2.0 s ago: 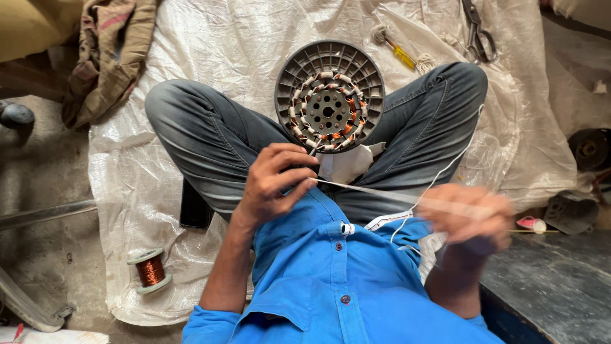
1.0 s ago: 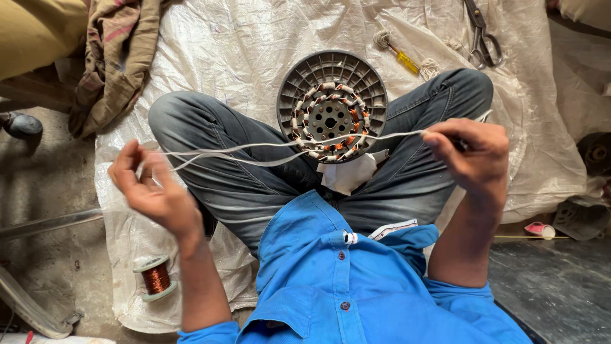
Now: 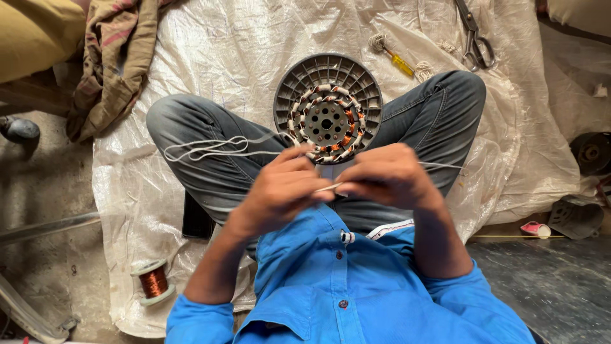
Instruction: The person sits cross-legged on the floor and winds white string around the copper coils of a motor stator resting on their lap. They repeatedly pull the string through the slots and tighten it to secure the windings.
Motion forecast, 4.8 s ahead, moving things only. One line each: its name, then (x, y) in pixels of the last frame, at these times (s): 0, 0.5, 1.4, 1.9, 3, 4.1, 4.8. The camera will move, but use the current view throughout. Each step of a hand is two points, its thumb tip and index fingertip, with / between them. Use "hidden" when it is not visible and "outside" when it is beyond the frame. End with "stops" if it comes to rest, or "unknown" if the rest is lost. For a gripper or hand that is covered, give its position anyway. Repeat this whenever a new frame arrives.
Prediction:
white string: (239, 148) (213, 146) (227, 154) (229, 153) (223, 152) (216, 151) (212, 149)
left hand: (326, 203)/(325, 187) (324, 203)/(308, 158) (297, 235)/(301, 204) (302, 222)/(300, 220) (239, 206)/(225, 200) (325, 153)/(320, 143) (335, 165)/(323, 143)
right hand: (345, 187)/(348, 178) (349, 184)/(352, 174) (410, 150)/(405, 140) (369, 197)/(373, 193) (448, 157)/(440, 145) (350, 156)/(357, 151) (349, 132)/(359, 131)

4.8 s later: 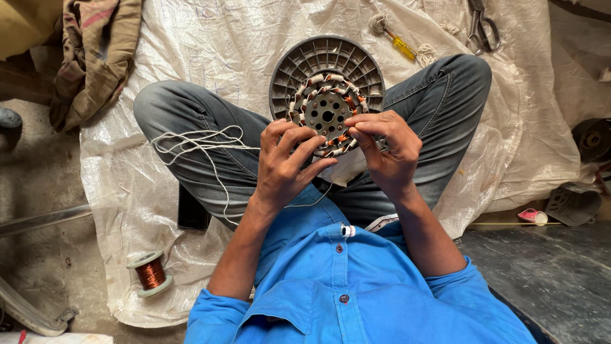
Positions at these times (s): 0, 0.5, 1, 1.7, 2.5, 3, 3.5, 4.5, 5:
white string: (205, 147) (204, 149) (206, 148) (206, 148) (209, 148) (209, 146) (207, 146) (223, 148) (301, 155)
left hand: (334, 163)/(322, 140) (335, 164)/(323, 139) (334, 160)/(329, 138) (333, 160)/(329, 146) (330, 157)/(330, 146) (338, 178)/(336, 170) (318, 204)/(322, 204) (315, 191)/(326, 194) (320, 178)/(327, 177)
right hand: (348, 129)/(359, 128) (343, 119)/(348, 114) (340, 114)/(343, 106) (342, 115)/(344, 107) (336, 119)/(338, 109) (299, 266)/(281, 259) (352, 152)/(351, 151) (356, 190)/(346, 177) (444, 121)/(463, 111)

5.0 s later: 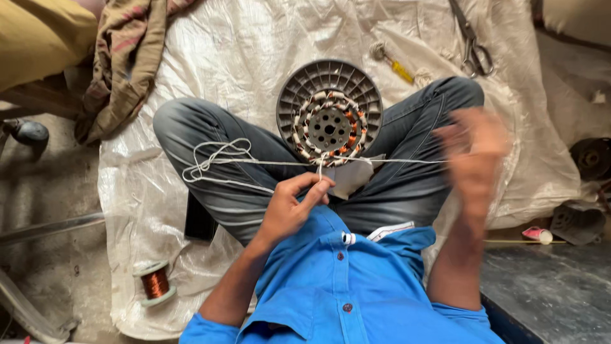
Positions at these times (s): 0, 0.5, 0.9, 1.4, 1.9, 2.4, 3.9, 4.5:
white string: (305, 163) (356, 155) (311, 162) (346, 156) (362, 153) (376, 151) (331, 128) (340, 141)
left hand: (323, 185)/(330, 185) (321, 181)/(326, 179) (329, 183)/(334, 181) (333, 188)/(337, 187) (324, 181)/(337, 185) (301, 131)/(317, 134) (331, 167)/(332, 148) (329, 167)/(329, 145)

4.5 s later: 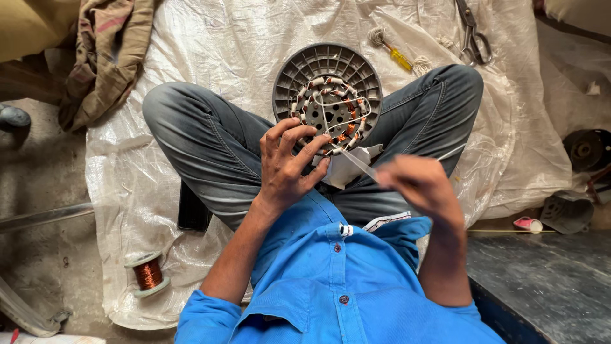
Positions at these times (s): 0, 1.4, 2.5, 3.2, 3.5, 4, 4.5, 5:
white string: (339, 134) (321, 177) (366, 199) (313, 172) (271, 136) (290, 135) (235, 146) (230, 141)
left hand: (327, 160)/(328, 138) (321, 162)/(325, 143) (339, 201)/(335, 192) (224, 190)/(241, 185) (202, 149)/(186, 135) (187, 142)/(205, 136) (338, 209)/(342, 174) (179, 155)/(163, 146)
right hand: (381, 180)/(382, 167) (320, 226)/(319, 232) (443, 223)/(424, 216) (393, 174)/(396, 170) (379, 165)/(384, 157) (419, 138)/(418, 129) (342, 197)/(349, 188) (414, 149)/(413, 141)

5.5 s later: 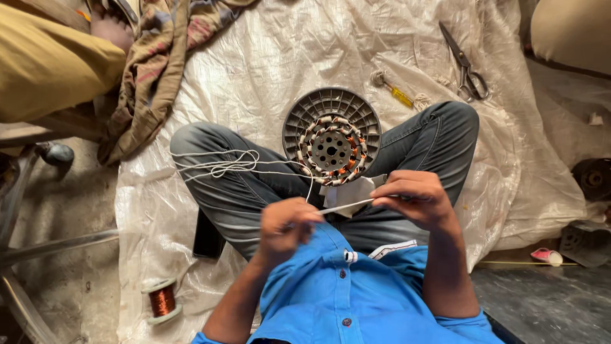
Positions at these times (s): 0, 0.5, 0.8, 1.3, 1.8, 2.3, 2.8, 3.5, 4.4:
white string: (243, 165) (240, 168) (244, 170) (239, 171) (231, 168) (238, 169) (223, 167) stops
left hand: (311, 215)/(319, 220) (350, 258)/(347, 243) (285, 188)/(280, 183) (249, 211)/(252, 198) (331, 214)/(333, 198) (334, 203)/(338, 198) (318, 185)/(313, 173) (323, 176)/(318, 171) (333, 187)/(336, 178)
right hand: (375, 205)/(376, 194) (369, 191)/(366, 182) (361, 216)/(350, 204) (390, 185)/(400, 163) (358, 202)/(351, 193) (350, 189)/(350, 180) (357, 164)/(362, 162) (344, 150)/(345, 145) (338, 156)/(339, 145)

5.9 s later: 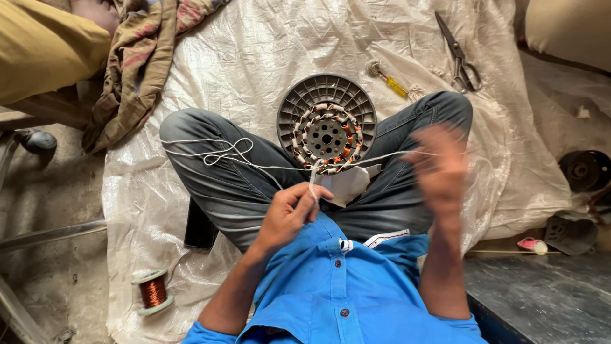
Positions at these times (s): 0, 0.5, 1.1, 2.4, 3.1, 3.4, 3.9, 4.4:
white string: (296, 169) (304, 172) (382, 163) (411, 156) (421, 159) stops
left hand: (315, 193)/(329, 198) (318, 189)/(326, 193) (327, 194)/(332, 196) (319, 190)/(324, 184) (309, 147)/(318, 144) (318, 148)/(317, 137) (327, 168)/(323, 155) (334, 181)/(328, 156)
right hand: (413, 156)/(420, 140) (551, 142)/(543, 141) (545, 139)/(581, 132) (525, 146)/(523, 141) (333, 175)/(335, 168) (336, 175)/(338, 169) (329, 147)/(334, 142) (333, 143)/(338, 134)

